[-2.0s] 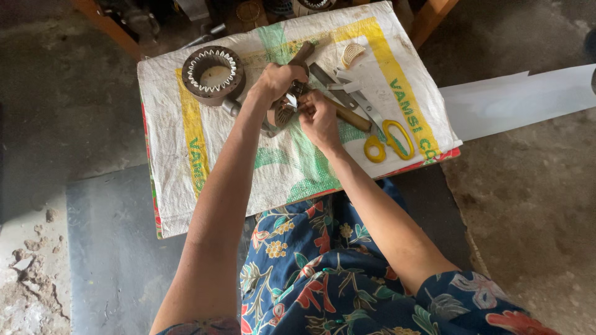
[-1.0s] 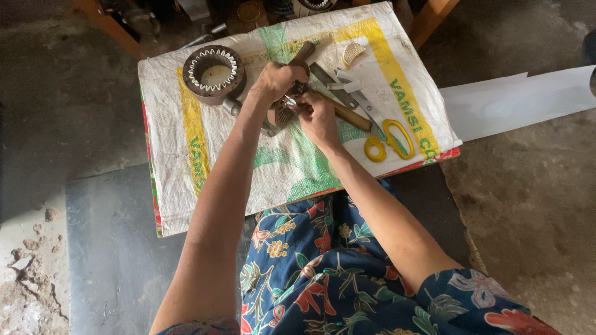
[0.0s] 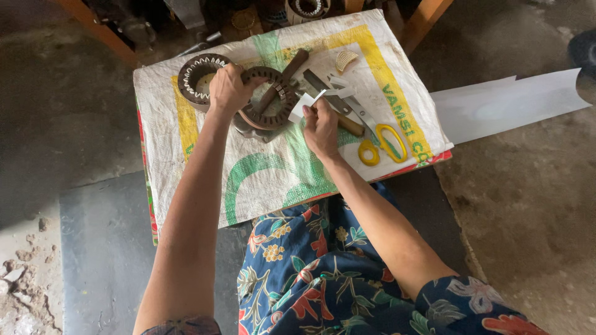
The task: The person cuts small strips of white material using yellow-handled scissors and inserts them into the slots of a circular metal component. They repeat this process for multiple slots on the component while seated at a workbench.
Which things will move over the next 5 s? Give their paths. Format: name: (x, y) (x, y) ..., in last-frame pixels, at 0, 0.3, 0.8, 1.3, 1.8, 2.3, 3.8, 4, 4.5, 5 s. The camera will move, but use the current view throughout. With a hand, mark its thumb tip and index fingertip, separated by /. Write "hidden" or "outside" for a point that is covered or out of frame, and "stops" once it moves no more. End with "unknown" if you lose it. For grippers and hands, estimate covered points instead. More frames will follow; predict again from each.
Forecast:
yellow-handled scissors: (372, 133) (372, 133) (372, 133) (372, 133) (372, 133) (349, 132) (347, 157) (337, 152) (332, 150) (332, 151)
small white insulation strip: (304, 105) (303, 104) (312, 99) (314, 98) (311, 102) (310, 103) (308, 100) (307, 101) stops
left hand: (262, 81)/(235, 79) (263, 77)/(236, 73) (295, 100)/(280, 96) (305, 107)/(307, 110) (306, 110)/(306, 115) (304, 112)/(306, 114) (299, 109)/(303, 110) (300, 109)/(304, 111) (301, 110)/(306, 112) (303, 111)/(308, 114)
right hand: (307, 105)/(310, 115) (305, 106)/(311, 116) (311, 103)/(311, 113) (313, 103)/(308, 108) (346, 115)/(354, 107) (354, 146)/(364, 126) (368, 172)/(363, 152) (356, 167)/(352, 148) (347, 169)/(347, 145) (343, 168)/(343, 149)

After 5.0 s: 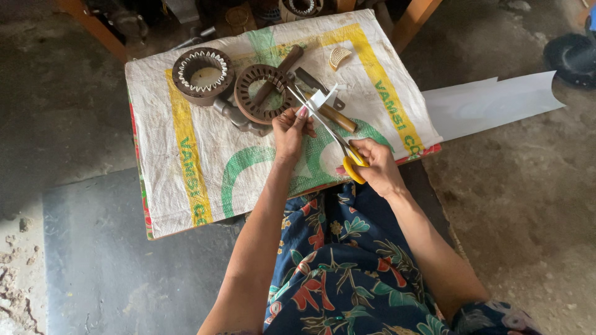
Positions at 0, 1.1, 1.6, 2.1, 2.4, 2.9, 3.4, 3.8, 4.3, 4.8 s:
yellow-handled scissors: (342, 144) (344, 148) (343, 149) (344, 149) (356, 129) (358, 103) (370, 112) stops
small white insulation strip: (312, 103) (313, 105) (313, 106) (308, 112) (308, 111) (310, 115) (312, 121) (318, 118) (318, 120) (318, 125)
left hand: (305, 110)/(309, 113) (305, 109)/(312, 113) (305, 109)/(311, 113) (306, 109)/(312, 115) (303, 109)/(309, 111) (315, 115)/(312, 118) (319, 125)/(319, 123) (321, 121)/(316, 127) (319, 120)/(312, 122) (317, 125)/(305, 121)
right hand: (345, 165)/(345, 146) (347, 169)/(346, 149) (346, 169)/(346, 150) (347, 169)/(346, 149) (361, 153)/(364, 130) (366, 122)/(363, 101) (329, 131)/(305, 108) (320, 132)/(321, 111) (325, 129)/(324, 106) (326, 124)/(321, 117)

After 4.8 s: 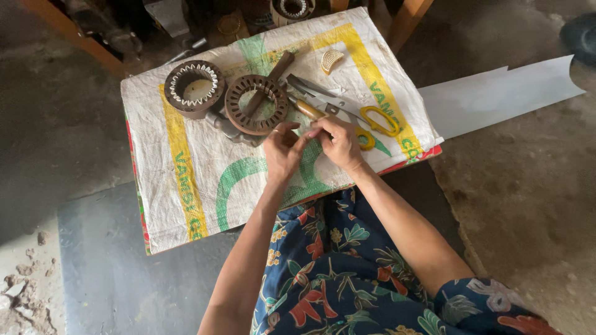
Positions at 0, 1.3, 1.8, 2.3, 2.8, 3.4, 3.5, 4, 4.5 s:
brown slotted metal stator ring: (256, 104) (278, 103) stops
small white insulation strip: (310, 131) (313, 118) (294, 113) stops
left hand: (309, 131)/(297, 128) (298, 91)/(279, 77) (298, 78)/(291, 77) (298, 79)/(292, 77) (299, 80)/(290, 77) (300, 81)/(291, 79) (299, 81)/(292, 79) (298, 83)/(292, 81) (304, 90)/(300, 83)
right hand: (318, 130)/(312, 123) (320, 120)/(320, 121) (297, 115)/(297, 114) (297, 111)/(296, 112) (294, 115)/(296, 114) stops

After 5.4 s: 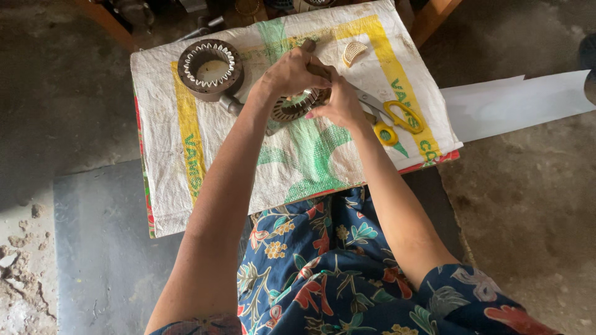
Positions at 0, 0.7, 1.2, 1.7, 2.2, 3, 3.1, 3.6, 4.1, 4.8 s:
left hand: (329, 84)/(331, 73) (327, 85)/(326, 73) (326, 81)/(324, 69) (322, 77)/(319, 69) (321, 74)/(321, 76) (318, 71)/(316, 77) (318, 71)/(316, 78) (319, 73)/(317, 78) (313, 69)/(312, 74) (314, 69)/(310, 76)
right hand: (305, 118)/(323, 73) (305, 115)/(318, 77) (308, 117)/(320, 76) (307, 116)/(319, 78) (318, 107)/(337, 81) (315, 119)/(326, 89) stops

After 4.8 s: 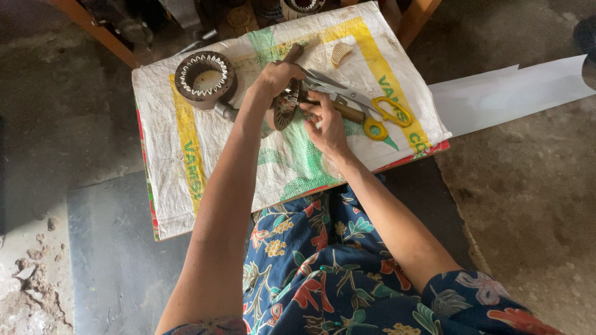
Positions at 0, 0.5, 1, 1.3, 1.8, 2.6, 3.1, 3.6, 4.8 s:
right hand: (308, 121)/(311, 93) (307, 123)/(311, 95) (307, 122)/(310, 93) (307, 122)/(311, 93) (306, 118)/(312, 93) (305, 116)/(305, 104) (309, 108)/(305, 100) (308, 112)/(304, 103) (303, 113)/(305, 103)

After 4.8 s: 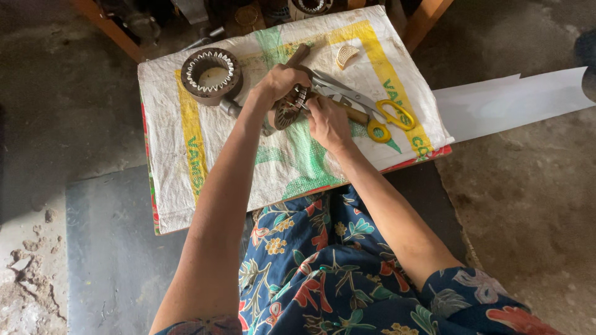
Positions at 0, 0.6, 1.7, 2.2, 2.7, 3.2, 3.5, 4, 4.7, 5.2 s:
brown slotted metal stator ring: (290, 98) (289, 100) (261, 113) stops
yellow-handled scissors: (374, 110) (374, 110) (374, 110) (374, 110) (374, 110) (361, 106) (362, 110) (363, 115) (359, 113) (355, 117)
small white insulation strip: (304, 104) (305, 107) (310, 97) (308, 98) (307, 106) (314, 115) (309, 115) (308, 116) (305, 114) (317, 112)
left hand: (305, 81)/(304, 85) (303, 82)/(303, 80) (249, 96)/(235, 106) (259, 94)/(247, 87) (302, 105)/(305, 105) (308, 114)/(311, 114) (312, 115)/(312, 116) (316, 121)/(318, 119) (303, 112)/(316, 122) (314, 114)/(311, 118)
right hand: (309, 113)/(311, 103) (315, 109)/(313, 102) (318, 103)/(318, 105) (315, 105)/(315, 103) (325, 106)/(327, 100) (373, 119)/(372, 100) (370, 129)/(373, 103) (368, 132)/(374, 108) (366, 132)/(376, 116) (365, 140)/(366, 114)

